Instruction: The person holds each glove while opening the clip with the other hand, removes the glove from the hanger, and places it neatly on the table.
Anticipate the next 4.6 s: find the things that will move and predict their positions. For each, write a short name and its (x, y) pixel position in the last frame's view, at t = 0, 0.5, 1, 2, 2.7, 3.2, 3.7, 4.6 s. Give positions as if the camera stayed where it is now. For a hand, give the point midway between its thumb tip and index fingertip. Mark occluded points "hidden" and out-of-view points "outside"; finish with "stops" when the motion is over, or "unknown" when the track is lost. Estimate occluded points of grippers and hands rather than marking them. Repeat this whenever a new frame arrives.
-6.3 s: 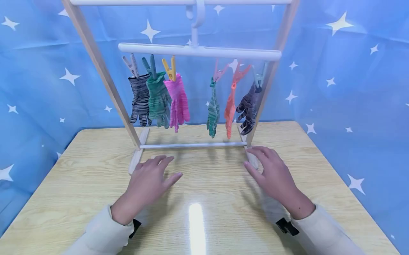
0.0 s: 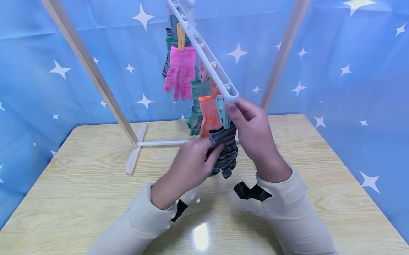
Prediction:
black and grey striped glove: (225, 150) (224, 148) (221, 150) (221, 154) (220, 154) (220, 155) (217, 152) (216, 151)
light blue clip: (224, 113) (225, 113) (225, 113) (226, 112) (232, 108) (232, 101) (234, 95) (272, 69)
left hand: (226, 150) (226, 148) (223, 140) (223, 141) (224, 142) (224, 143) (221, 141) (218, 140)
right hand: (228, 99) (228, 99) (229, 100) (231, 99) (236, 97) (238, 98) (242, 96) (254, 102)

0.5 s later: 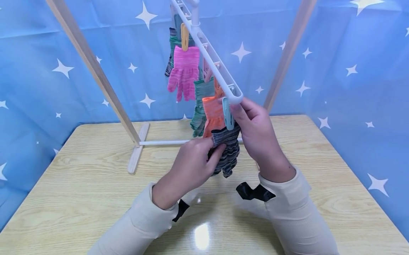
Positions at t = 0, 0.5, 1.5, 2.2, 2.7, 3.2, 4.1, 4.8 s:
black and grey striped glove: (227, 149) (224, 152) (223, 155) (223, 156) (223, 156) (220, 153) stops
light blue clip: (228, 114) (229, 114) (229, 113) (235, 109) (235, 102) (238, 96) (277, 68) (277, 68)
left hand: (229, 149) (225, 141) (226, 143) (227, 143) (227, 144) (224, 142) (221, 141) (220, 141)
right hand: (231, 99) (232, 101) (235, 100) (240, 98) (241, 98) (245, 97) (258, 102) (287, 104)

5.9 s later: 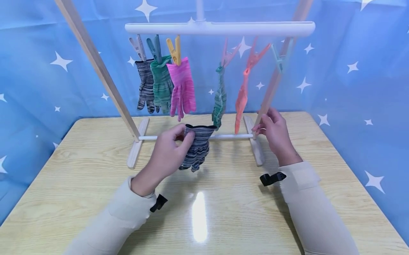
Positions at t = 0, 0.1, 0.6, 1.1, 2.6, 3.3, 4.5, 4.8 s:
black and grey striped glove: (198, 147) (192, 147) (149, 147) (111, 143) (115, 132) (115, 137) (118, 145) (118, 145)
left hand: (196, 138) (189, 138) (163, 136) (128, 127) (124, 117) (119, 122) (117, 119) (113, 118)
right hand: (265, 110) (262, 111) (265, 116) (266, 118) (265, 118) (263, 116) (263, 113) (264, 112)

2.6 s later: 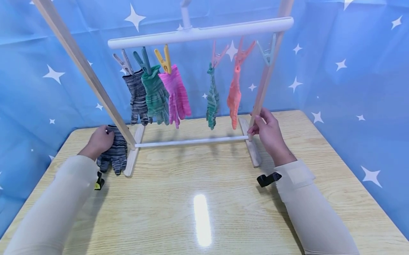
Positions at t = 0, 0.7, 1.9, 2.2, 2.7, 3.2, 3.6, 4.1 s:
black and grey striped glove: (115, 150) (117, 155) (127, 168) stops
left hand: (117, 132) (113, 137) (110, 136) (107, 135) (130, 137) (167, 134) (189, 126) (218, 117)
right hand: (259, 111) (256, 110) (256, 107) (257, 106) stops

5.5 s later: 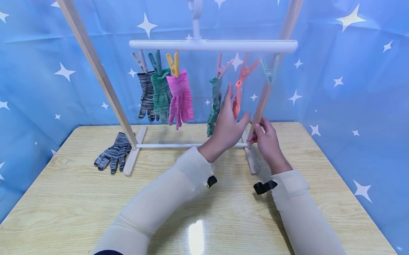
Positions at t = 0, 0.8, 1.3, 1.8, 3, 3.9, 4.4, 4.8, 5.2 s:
orange glove: (237, 101) (243, 97) (238, 109) (232, 118) (236, 121) (234, 122) (236, 126) stops
orange clip: (246, 70) (246, 70) (246, 70) (246, 70) (246, 70) (233, 86) (235, 87) (233, 86) (231, 82)
left hand: (245, 96) (242, 99) (235, 109) (231, 119) (234, 123) stops
right hand: (259, 119) (259, 112) (259, 112) (258, 113) (262, 84) (234, 71) (234, 73) (234, 70) (233, 66)

